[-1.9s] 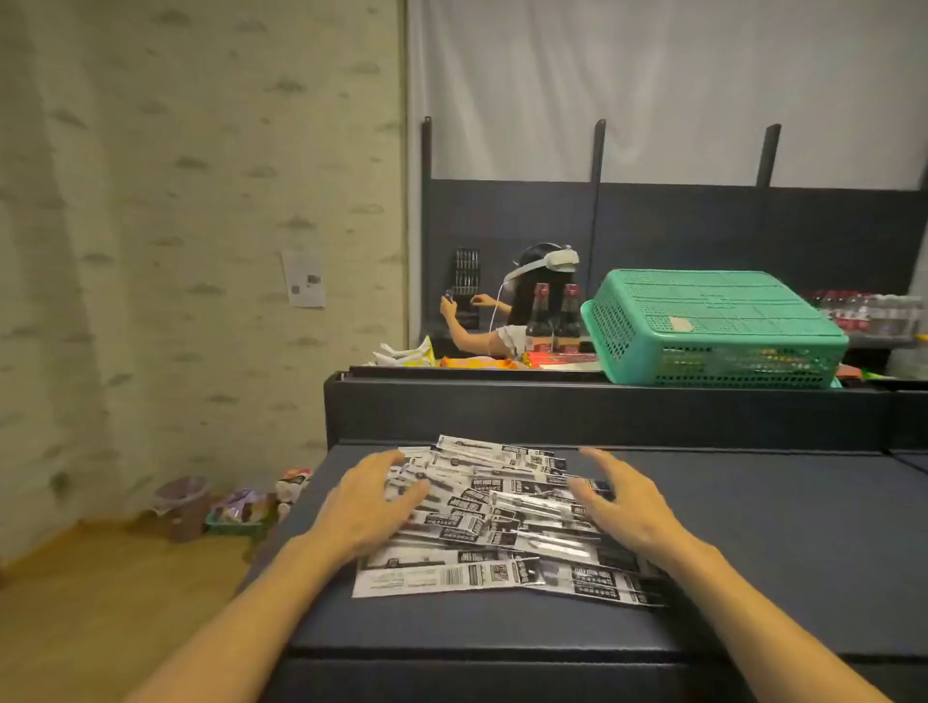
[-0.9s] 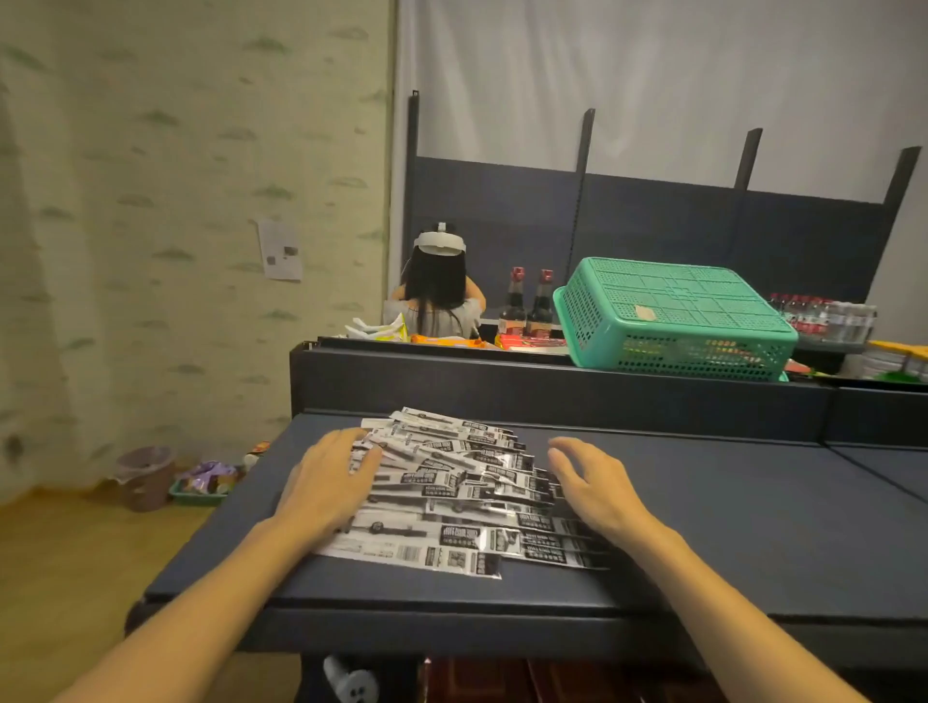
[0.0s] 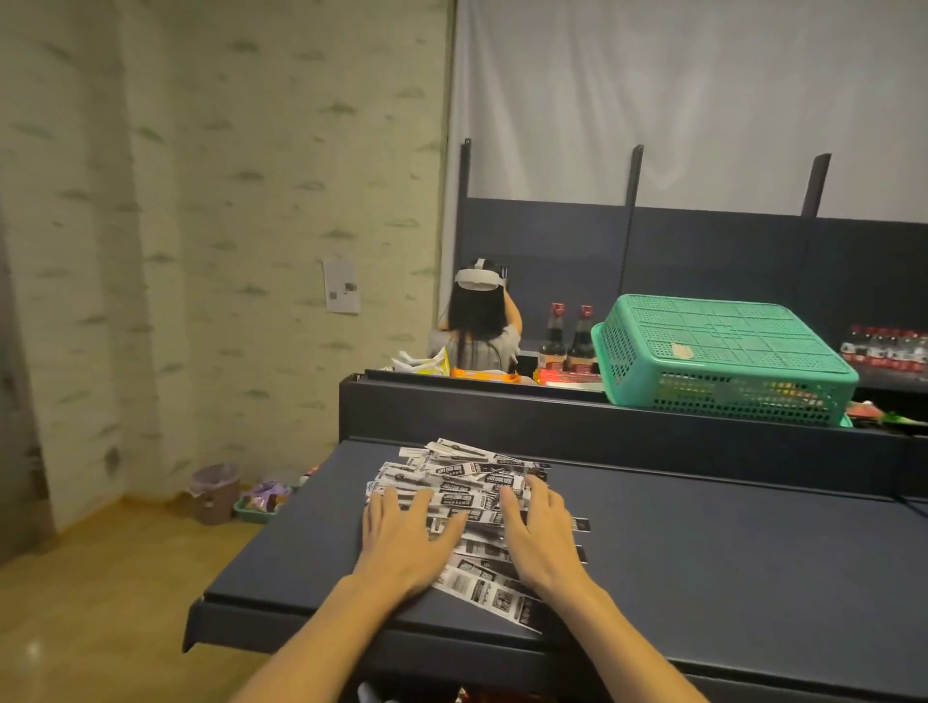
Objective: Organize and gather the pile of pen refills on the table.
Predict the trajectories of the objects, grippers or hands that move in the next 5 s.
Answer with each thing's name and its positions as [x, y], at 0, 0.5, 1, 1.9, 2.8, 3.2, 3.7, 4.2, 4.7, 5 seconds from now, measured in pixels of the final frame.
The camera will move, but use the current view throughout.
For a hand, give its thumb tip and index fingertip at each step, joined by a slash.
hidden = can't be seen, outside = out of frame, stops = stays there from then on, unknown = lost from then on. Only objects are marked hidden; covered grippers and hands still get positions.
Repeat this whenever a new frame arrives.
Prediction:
pile of packaged pen refills: [467, 522] [467, 515] [474, 503] [481, 485] [460, 485] [449, 492] [438, 491] stops
small bunch of packaged pen refills: hidden hidden hidden hidden hidden [494, 477] [499, 480] [501, 460] [544, 462] [634, 484]
left hand: [462, 511]/[431, 482] [473, 581]/[466, 513] [473, 557]/[467, 488] [476, 516]/[463, 504] [451, 518]/[489, 485] [468, 497]/[499, 458] [487, 494]/[513, 455] [491, 468]/[514, 434] [528, 466]/[560, 430] [586, 512]/[634, 471]
right hand: [504, 486]/[525, 468] [561, 498]/[566, 482] [574, 496]/[576, 481] [578, 473]/[582, 458] [591, 488]/[590, 478] [600, 492]/[599, 484] [631, 505]/[630, 480] [668, 517]/[663, 485] [700, 519]/[710, 499] [820, 561]/[824, 535]

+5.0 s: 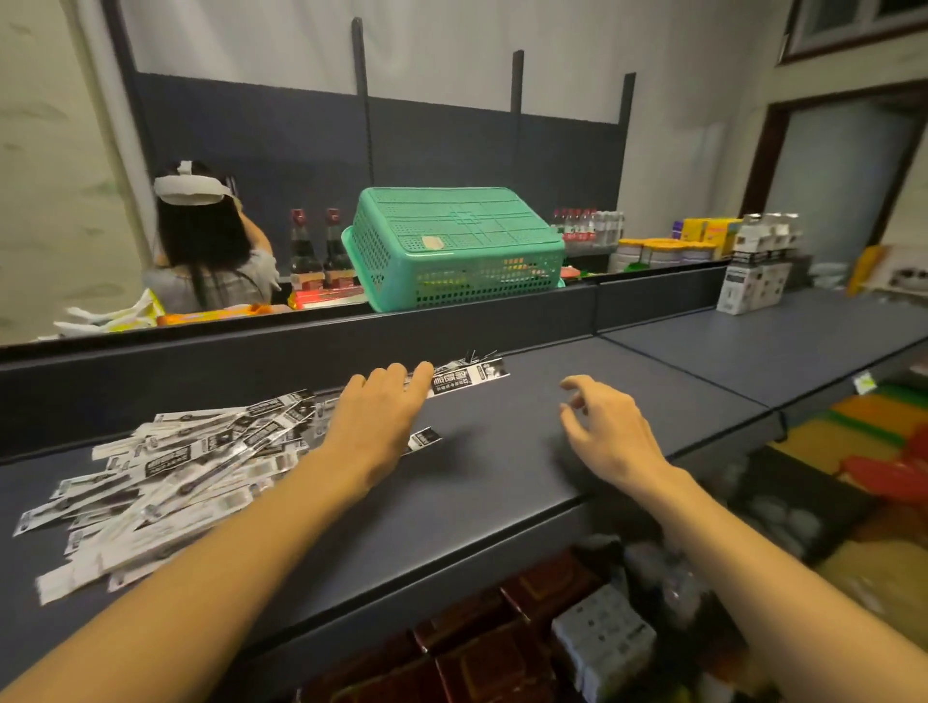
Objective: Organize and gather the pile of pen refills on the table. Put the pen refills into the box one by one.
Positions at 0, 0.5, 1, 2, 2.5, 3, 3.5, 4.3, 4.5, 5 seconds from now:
small bunch of packaged pen refills: [413, 388] [567, 385] [666, 365] [697, 347] [722, 359] [719, 367] stops
open white and black refill box: [740, 270] [740, 270] [740, 270] [740, 270] [740, 270] [740, 270] [739, 270] [748, 258] [729, 280] [705, 305]
left hand: [370, 436]/[408, 377] [579, 407]/[603, 378] [691, 365]/[705, 347] [753, 336]/[740, 328] [815, 325]/[758, 325] [770, 299]/[738, 295] [757, 282]/[724, 272] [760, 281]/[737, 260] [738, 300]/[719, 275] [704, 322]/[698, 296]
right hand: [562, 402]/[562, 380] [738, 385]/[731, 364] [811, 372]/[802, 355] [797, 309]/[785, 299] [787, 303]/[773, 294] [780, 291]/[770, 284] [787, 296]/[776, 290] [767, 300]/[755, 295] [757, 311]/[750, 312] [774, 338]/[764, 334]

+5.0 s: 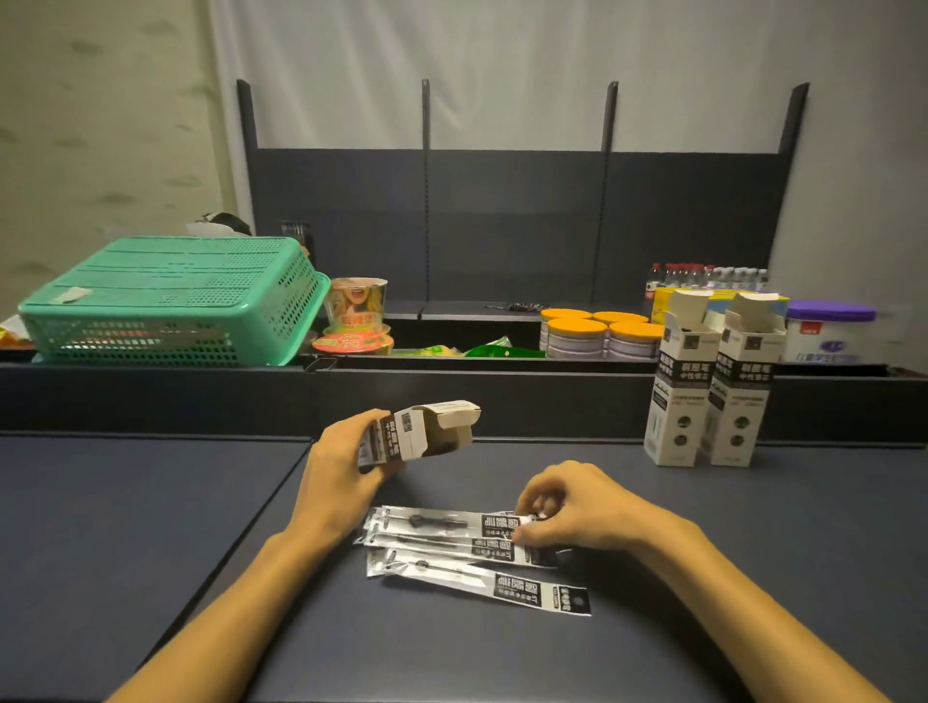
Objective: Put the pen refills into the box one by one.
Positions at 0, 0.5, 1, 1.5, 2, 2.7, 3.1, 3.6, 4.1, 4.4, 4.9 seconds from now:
open white and black refill box: [410, 435] [393, 405] [400, 410] [414, 417] [418, 418] [417, 422] [422, 426] [429, 433] [420, 424] stops
pen refill in clear sleeve: [461, 523] [470, 458] [514, 375] [477, 411] [475, 421] [463, 426] hidden hidden hidden hidden hidden
left hand: [398, 464]/[390, 418] [390, 442]/[370, 391] [393, 444]/[373, 391] [400, 450]/[386, 395] [404, 450]/[391, 396] [401, 451]/[391, 399] [406, 453]/[398, 399] [410, 455]/[404, 403] [400, 450]/[391, 400] stops
right hand: [507, 537]/[515, 522] [500, 426]/[507, 428] [555, 369]/[546, 361] [487, 415]/[481, 405] [493, 427]/[484, 404] [477, 444]/[461, 410] [464, 457]/[455, 444] [449, 469]/[430, 432] [477, 438]/[470, 424] [497, 475]/[499, 474] [515, 528]/[523, 510]

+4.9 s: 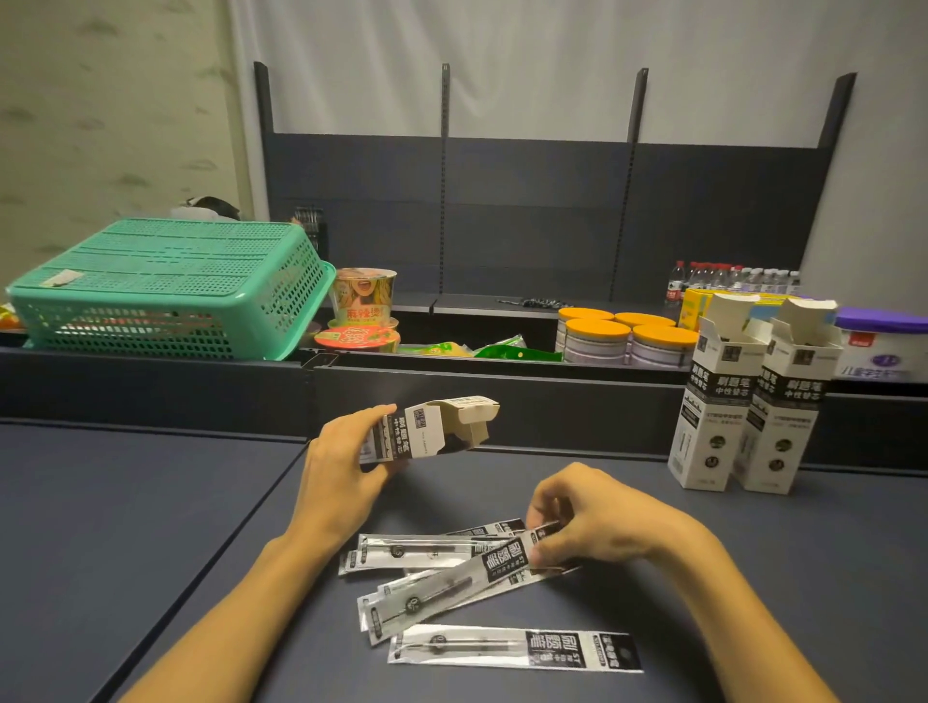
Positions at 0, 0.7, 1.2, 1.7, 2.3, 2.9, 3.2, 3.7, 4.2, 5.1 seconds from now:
open white and black refill box: [420, 432] [407, 414] [421, 423] [433, 436] [431, 430] [425, 425] [424, 426] [421, 423] [411, 416] [431, 434]
pen refill in clear sleeve: [464, 580] [526, 437] [517, 400] [476, 442] hidden hidden hidden hidden hidden hidden
pen refill in clear sleeve: hidden [448, 586] [448, 586] [448, 586] [448, 586] [448, 586] [450, 586] [471, 536] [563, 391] [480, 443]
right hand: [523, 559]/[533, 539] [579, 395]/[566, 397] [552, 398]/[536, 387] [482, 467]/[472, 447] [497, 453]/[486, 422] [500, 548]/[507, 522] [503, 570]/[512, 543] [512, 485]/[527, 481] [623, 378]/[620, 372] [489, 463]/[481, 445]

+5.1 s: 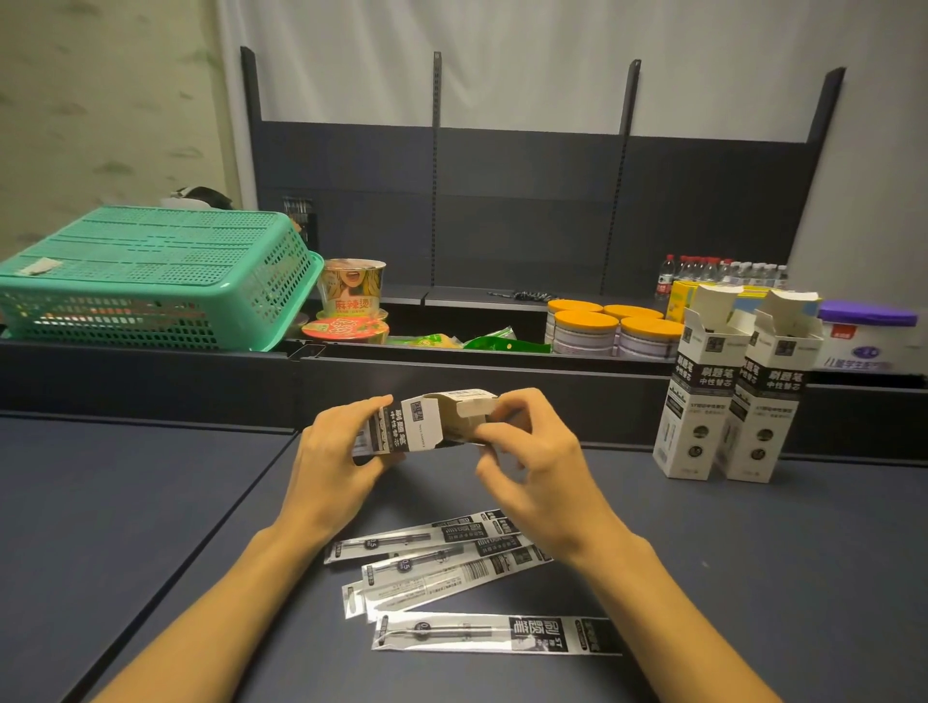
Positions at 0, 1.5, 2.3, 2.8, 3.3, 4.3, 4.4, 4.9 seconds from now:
open white and black refill box: [418, 425] [413, 418] [405, 411] [408, 415] [420, 425] [410, 415] stops
pen refill in clear sleeve: [429, 536] [430, 535] [507, 435] [535, 378] [480, 428] hidden hidden hidden
right hand: [474, 452]/[466, 435] [483, 522]/[485, 503] [558, 391]/[553, 393] [585, 372]/[575, 364] [488, 438]/[488, 424] [497, 445]/[481, 409] [513, 434]/[499, 417] [493, 553]/[500, 524]

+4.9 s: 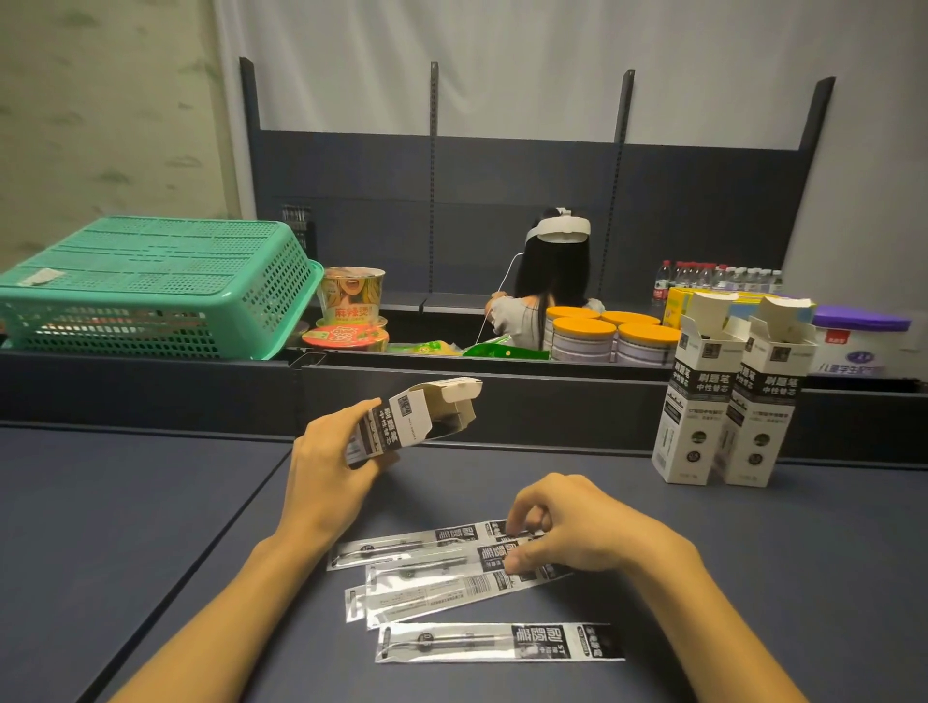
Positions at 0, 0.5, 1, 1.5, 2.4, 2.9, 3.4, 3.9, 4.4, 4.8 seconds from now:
open white and black refill box: [407, 419] [408, 419] [397, 411] [404, 415] [425, 436] [428, 442] [427, 440] [427, 440] [423, 433] [421, 432]
pen refill in clear sleeve: [464, 564] [457, 524] [516, 431] [544, 390] [469, 441] hidden hidden hidden hidden hidden
left hand: [395, 456]/[376, 400] [394, 456]/[374, 400] [388, 451]/[369, 396] [397, 457]/[378, 400] [406, 467]/[394, 407] [408, 470]/[401, 410] [408, 470]/[401, 410] [409, 471]/[402, 410] [406, 466]/[395, 406] [403, 464]/[390, 406]
right hand: [494, 560]/[501, 531] [500, 500]/[500, 498] [565, 419]/[563, 404] [576, 395]/[569, 380] [479, 461]/[473, 438] [475, 454]/[456, 428] [482, 452]/[463, 431] [474, 465]/[443, 419] [504, 442]/[484, 428] [500, 508]/[500, 501]

